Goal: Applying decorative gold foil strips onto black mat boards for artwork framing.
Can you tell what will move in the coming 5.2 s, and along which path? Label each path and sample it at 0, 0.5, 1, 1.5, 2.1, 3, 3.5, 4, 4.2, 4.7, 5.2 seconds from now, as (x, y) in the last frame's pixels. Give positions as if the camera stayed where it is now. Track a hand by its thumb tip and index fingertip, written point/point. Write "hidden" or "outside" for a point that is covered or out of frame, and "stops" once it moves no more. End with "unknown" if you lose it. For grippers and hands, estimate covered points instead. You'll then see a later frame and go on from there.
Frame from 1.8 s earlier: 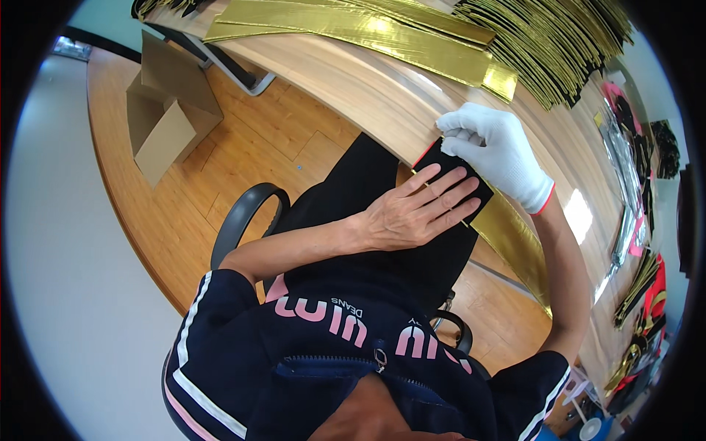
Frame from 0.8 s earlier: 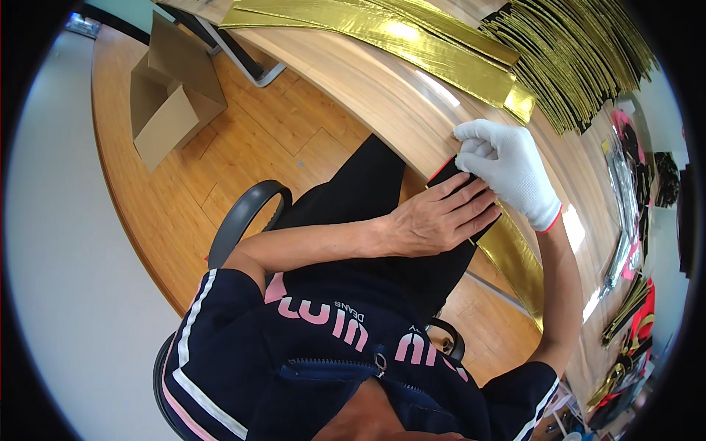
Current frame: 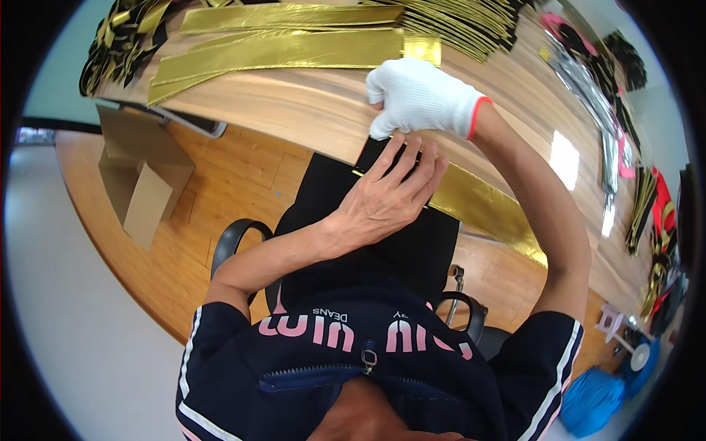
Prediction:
gold foil strip with black backing: (452, 193) (460, 198) (476, 205) (478, 205) (499, 209) (462, 185) (442, 181) (444, 175) (436, 176) stops
left hand: (420, 191)/(438, 156) (418, 180)/(437, 153) (420, 200)/(453, 166) (416, 197)/(462, 182) (429, 216)/(473, 203) (441, 239)/(475, 216) (407, 232)/(435, 209) (418, 230)/(442, 208) (414, 228)/(439, 203) (397, 236)/(424, 205) (406, 235)/(434, 205)
right hand: (379, 129)/(386, 106) (452, 158)/(453, 137) (433, 229)/(448, 190) (562, 268)/(576, 255) (561, 247)/(564, 232) (456, 217)/(513, 190) (418, 207)/(470, 174) (449, 201)/(491, 177) (425, 197)/(470, 171) (436, 201)/(475, 176) (426, 199)/(465, 171)

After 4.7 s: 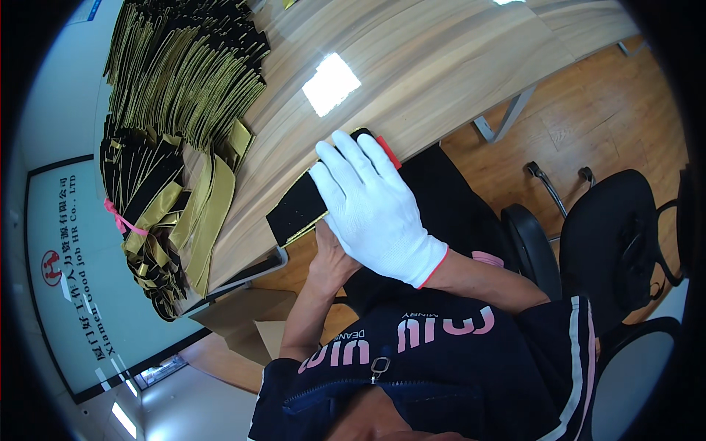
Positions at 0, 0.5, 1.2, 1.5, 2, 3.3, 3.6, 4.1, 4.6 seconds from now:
left hand: (381, 235)/(364, 199) (382, 229)/(366, 193) (376, 234)/(361, 197) (369, 243)/(356, 209) (325, 248)/(328, 234) (352, 218)/(341, 176) (349, 216)/(343, 173) (343, 215)/(342, 175) unknown
right hand: (327, 210)/(321, 168) (328, 213)/(319, 170) (321, 207)/(325, 161) (320, 208)/(328, 161) (328, 211)/(330, 163) (392, 165)/(374, 127) (412, 172)/(375, 128) (429, 170)/(388, 147) (437, 176)/(392, 163)

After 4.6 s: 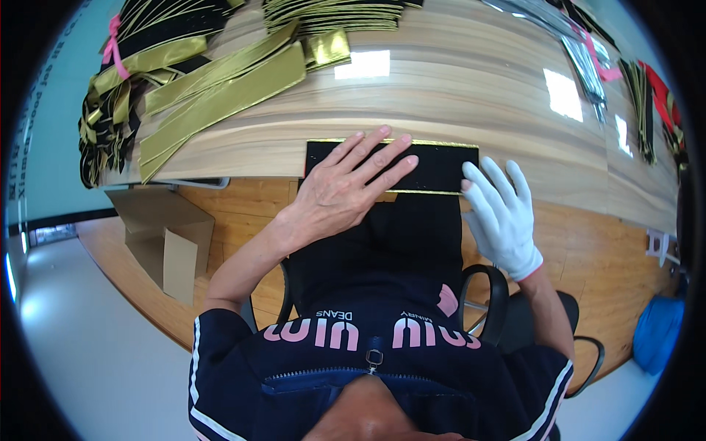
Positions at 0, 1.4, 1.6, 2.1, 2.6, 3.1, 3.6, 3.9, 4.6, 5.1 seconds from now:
gold foil strip with black backing: (218, 104) (218, 104) (218, 104) (218, 104) (218, 104) (220, 101) (314, 132) (354, 148) (367, 149) (386, 143)

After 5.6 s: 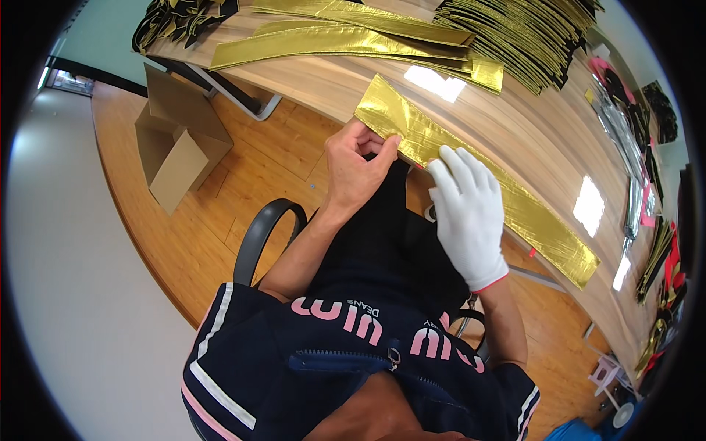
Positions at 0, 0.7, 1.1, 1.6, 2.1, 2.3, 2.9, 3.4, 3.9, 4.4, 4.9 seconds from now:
gold foil strip with black backing: (485, 176) (486, 183) (500, 199) (508, 206) (511, 207) (510, 206) (508, 201) (510, 202) (507, 201) (507, 205) (513, 205)
left hand: (396, 136)/(392, 123) (403, 128)/(403, 99) (429, 151)/(433, 100) (421, 167)/(451, 103) (414, 179)/(464, 121) (417, 179)/(465, 122) (419, 180)/(463, 131) (422, 181)/(460, 133) (385, 179)/(424, 105) (398, 171)/(436, 130) (450, 203)/(481, 163)
right hand: (440, 191)/(439, 159) (411, 184)/(435, 142) (415, 180)/(435, 143) (425, 186)/(435, 153) (435, 206)/(443, 175) (461, 216)/(475, 181) (478, 226)/(490, 195) (452, 212)/(480, 168) (436, 207)/(467, 162) (440, 206)/(467, 162) (477, 221)/(496, 180)

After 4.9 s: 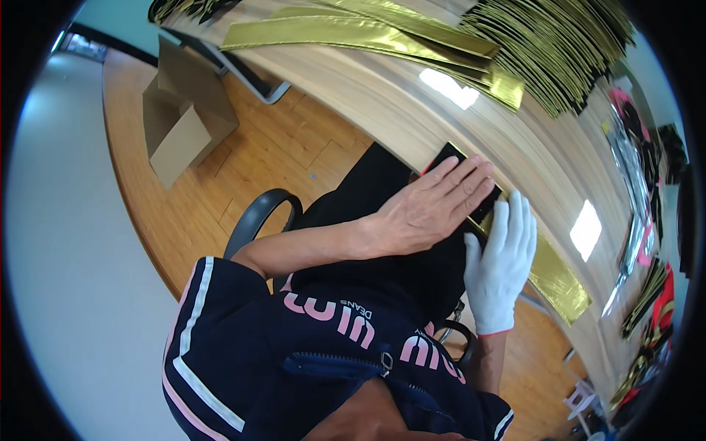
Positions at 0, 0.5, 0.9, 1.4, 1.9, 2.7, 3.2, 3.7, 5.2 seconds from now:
gold foil strip with black backing: (515, 229) (512, 239) (510, 235) (503, 237) (514, 254) (483, 216) stops
left hand: (451, 216)/(489, 181) (453, 217)/(487, 186) (452, 217)/(486, 188) (442, 211)/(490, 200) (442, 218)/(486, 200) (425, 220)/(468, 202) (435, 213)/(484, 201) (440, 217)/(487, 199) (439, 220)/(490, 210)
right hand: (475, 238)/(501, 200) (471, 242)/(496, 205) (470, 241)/(494, 206) (498, 297)/(500, 285) (557, 317)/(563, 309) (465, 225)/(518, 204) (461, 225)/(508, 204) (464, 229)/(507, 209) (459, 266)/(510, 244)

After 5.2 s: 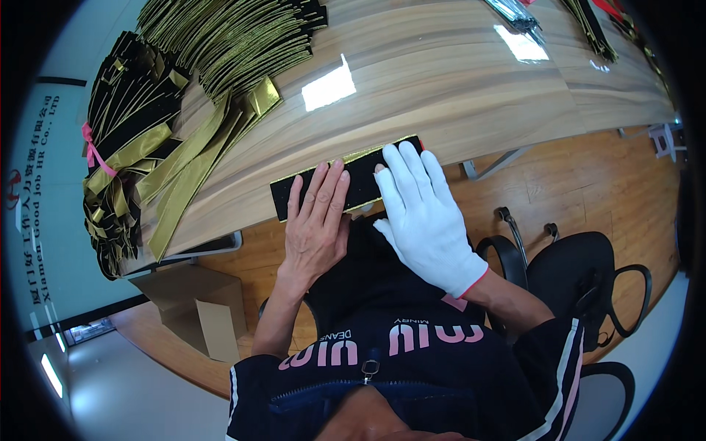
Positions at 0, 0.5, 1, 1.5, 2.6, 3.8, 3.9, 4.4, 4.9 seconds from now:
left hand: (340, 215)/(345, 171) (342, 216)/(345, 172) (324, 209)/(327, 161) (314, 207)/(322, 163) (334, 206)/(344, 172) (340, 211)/(311, 155) (339, 212)/(311, 157) (348, 208)/(339, 167) (346, 209)/(326, 159)
right hand: (383, 225)/(382, 170) (388, 215)/(390, 162) (403, 205)/(402, 152) (394, 206)/(397, 152) (436, 192)/(437, 145) (439, 178)/(425, 137) (442, 176)/(426, 135) stops

